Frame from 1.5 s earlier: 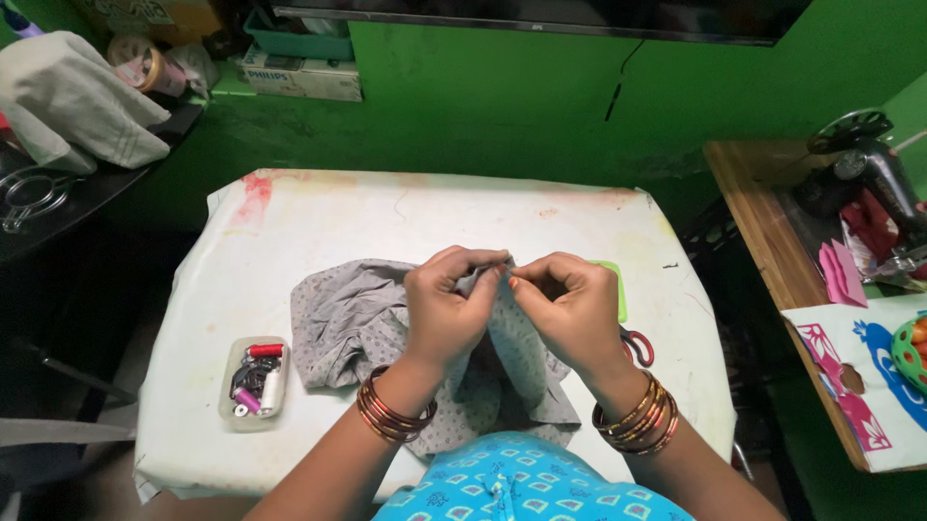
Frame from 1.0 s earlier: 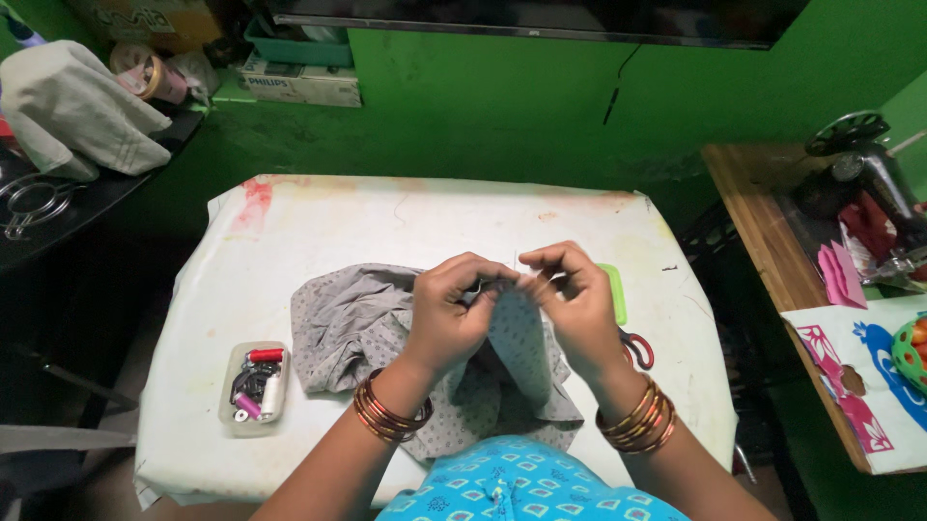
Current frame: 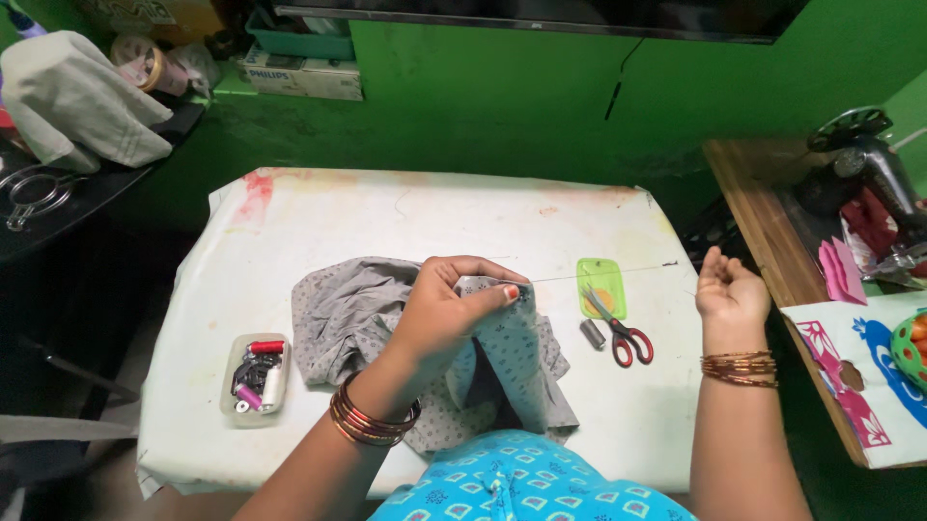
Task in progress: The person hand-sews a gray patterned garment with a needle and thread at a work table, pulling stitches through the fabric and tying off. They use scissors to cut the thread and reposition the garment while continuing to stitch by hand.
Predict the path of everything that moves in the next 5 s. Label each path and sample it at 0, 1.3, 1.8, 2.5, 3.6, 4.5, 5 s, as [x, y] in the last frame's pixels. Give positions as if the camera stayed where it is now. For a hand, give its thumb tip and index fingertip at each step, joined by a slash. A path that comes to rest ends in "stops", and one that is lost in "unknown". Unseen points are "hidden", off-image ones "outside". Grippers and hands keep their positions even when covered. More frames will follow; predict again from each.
sewing needle with thread: [710, 256] [548, 300] [547, 298] [543, 292] [542, 294] [542, 286] [536, 293]
left hand: [514, 294]/[525, 287] [530, 310]/[532, 308] [528, 305]/[530, 304] [520, 296]/[524, 296] [520, 295]/[521, 297] [525, 294]/[527, 293] [524, 289]/[525, 290]
right hand: [736, 257]/[732, 254] [542, 310]/[541, 309] [534, 307]/[540, 308] [531, 305]/[536, 305] [533, 303]/[538, 301] [554, 294]/[545, 278] [539, 304]/[547, 306]

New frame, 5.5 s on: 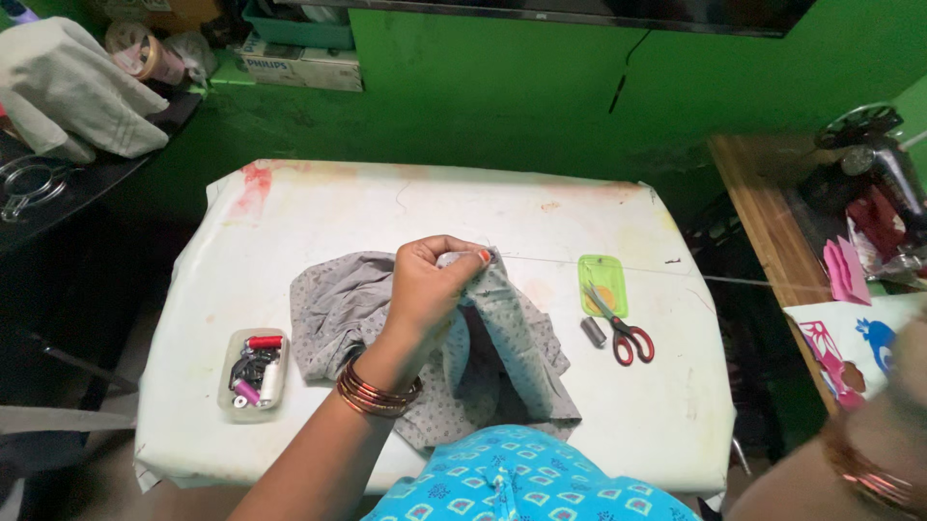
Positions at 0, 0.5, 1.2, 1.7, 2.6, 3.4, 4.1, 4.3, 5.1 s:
gray patterned garment: [455, 350] [456, 350] [459, 368] [459, 371] [462, 372] [460, 370] [460, 371] [460, 370] [468, 377]
left hand: [482, 257]/[486, 256] [487, 254]/[491, 253] [506, 268]/[515, 265] [508, 271]/[516, 267] [503, 274]/[508, 263] [503, 270]/[509, 263] [503, 270]/[509, 265] [503, 271]/[512, 265] [512, 292]/[523, 275]

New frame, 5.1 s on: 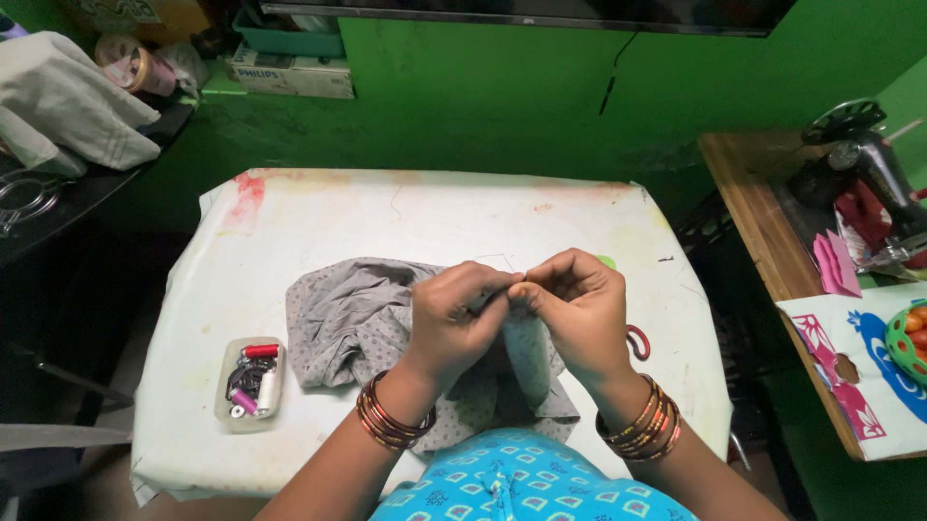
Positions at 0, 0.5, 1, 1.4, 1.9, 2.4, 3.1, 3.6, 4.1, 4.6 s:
sewing needle with thread: [520, 278] [529, 284] [675, 239] [700, 271] [555, 287] [562, 301] [562, 300] [561, 300] [557, 298] [548, 292]
left hand: [507, 293]/[517, 276] [517, 303]/[524, 296] [524, 302]/[530, 299] [530, 303]/[535, 302] [547, 310]/[555, 308] [544, 307]/[546, 307] [544, 306]/[547, 306] [545, 304]/[546, 303] [541, 301]/[543, 301] [538, 296]/[540, 298]
right hand: [519, 286]/[530, 283] [537, 276]/[526, 282] [699, 231]/[696, 232] [730, 263]/[723, 264] [565, 280]/[560, 273] [553, 314]/[554, 311] [547, 310]/[553, 310] [546, 311]/[553, 309] [546, 309]/[554, 308] [555, 304]/[561, 288]

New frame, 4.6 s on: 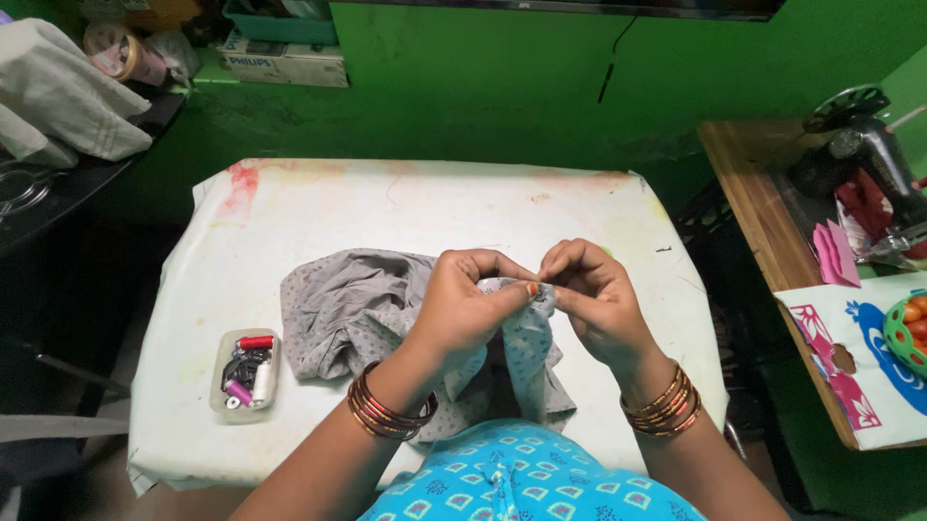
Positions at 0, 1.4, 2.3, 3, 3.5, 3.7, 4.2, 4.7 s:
gray patterned garment: [461, 370] [427, 341] [444, 359] [458, 369] [399, 316] [401, 312] [414, 320] [458, 363]
sewing needle with thread: [542, 284] hidden [508, 270] [516, 283] [522, 308] [523, 302] [528, 292] [763, 66]
left hand: [531, 287]/[534, 290] [428, 239]/[431, 236] [494, 263]/[500, 260] [504, 292]/[510, 286] [513, 322]/[521, 316] [514, 322]/[527, 317] [520, 331]/[539, 325] [502, 300]/[521, 300]

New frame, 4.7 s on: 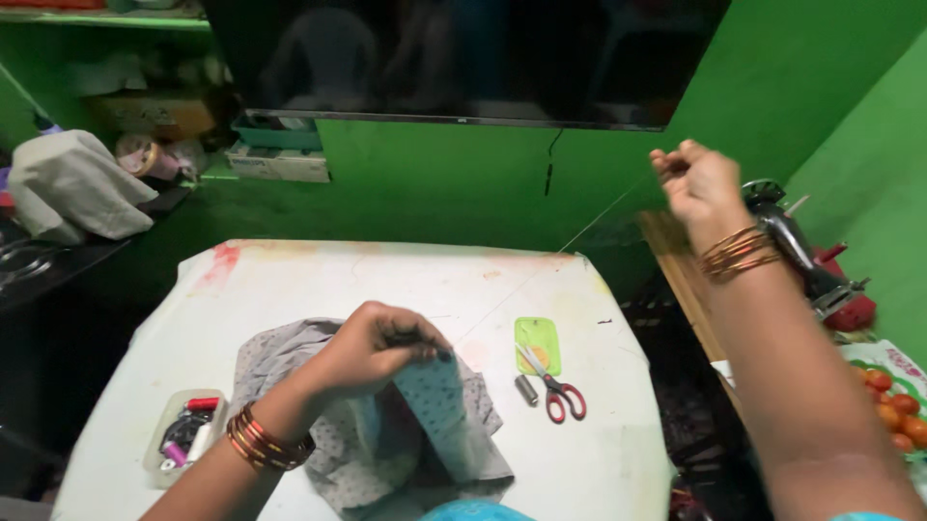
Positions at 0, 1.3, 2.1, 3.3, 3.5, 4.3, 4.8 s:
gray patterned garment: [380, 414] [356, 409] [377, 404] [306, 373] stops
sewing needle with thread: [659, 164] hidden hidden [450, 329] [445, 332] [438, 335] [442, 339]
left hand: [426, 355]/[442, 354] [398, 346]/[419, 347] [424, 318]/[423, 326] [436, 316]/[420, 317] [436, 320]/[420, 320] [436, 326]/[420, 327] [436, 329]/[418, 331]
right hand: [681, 135]/[677, 141] [453, 360]/[455, 361] [654, 336]/[655, 340] [462, 340]/[456, 327] [454, 341]/[451, 330] [449, 349]/[443, 334] [455, 356]/[447, 339]

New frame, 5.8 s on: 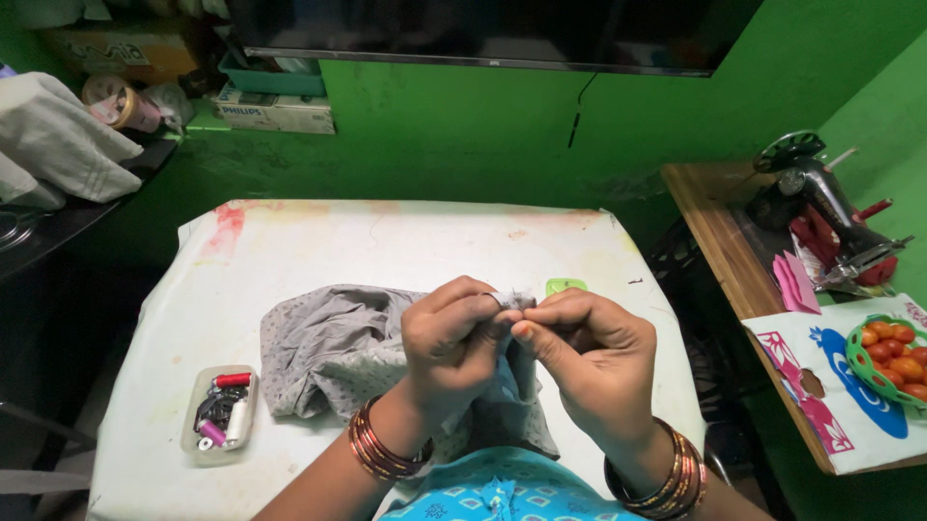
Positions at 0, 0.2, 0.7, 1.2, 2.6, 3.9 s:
sewing needle with thread: [519, 307] [516, 295] [518, 307] [595, 216] [537, 309] [526, 297]
left hand: [512, 309]/[500, 312] [519, 318]/[504, 320] [521, 339]/[514, 336] [516, 345]/[511, 350] [520, 302]/[509, 307] [521, 330]/[518, 324]
right hand: [524, 334]/[529, 322] [520, 337]/[535, 314] [548, 301]/[538, 311] [610, 221]/[601, 231] [542, 323]/[543, 313] [532, 340]/[546, 316]

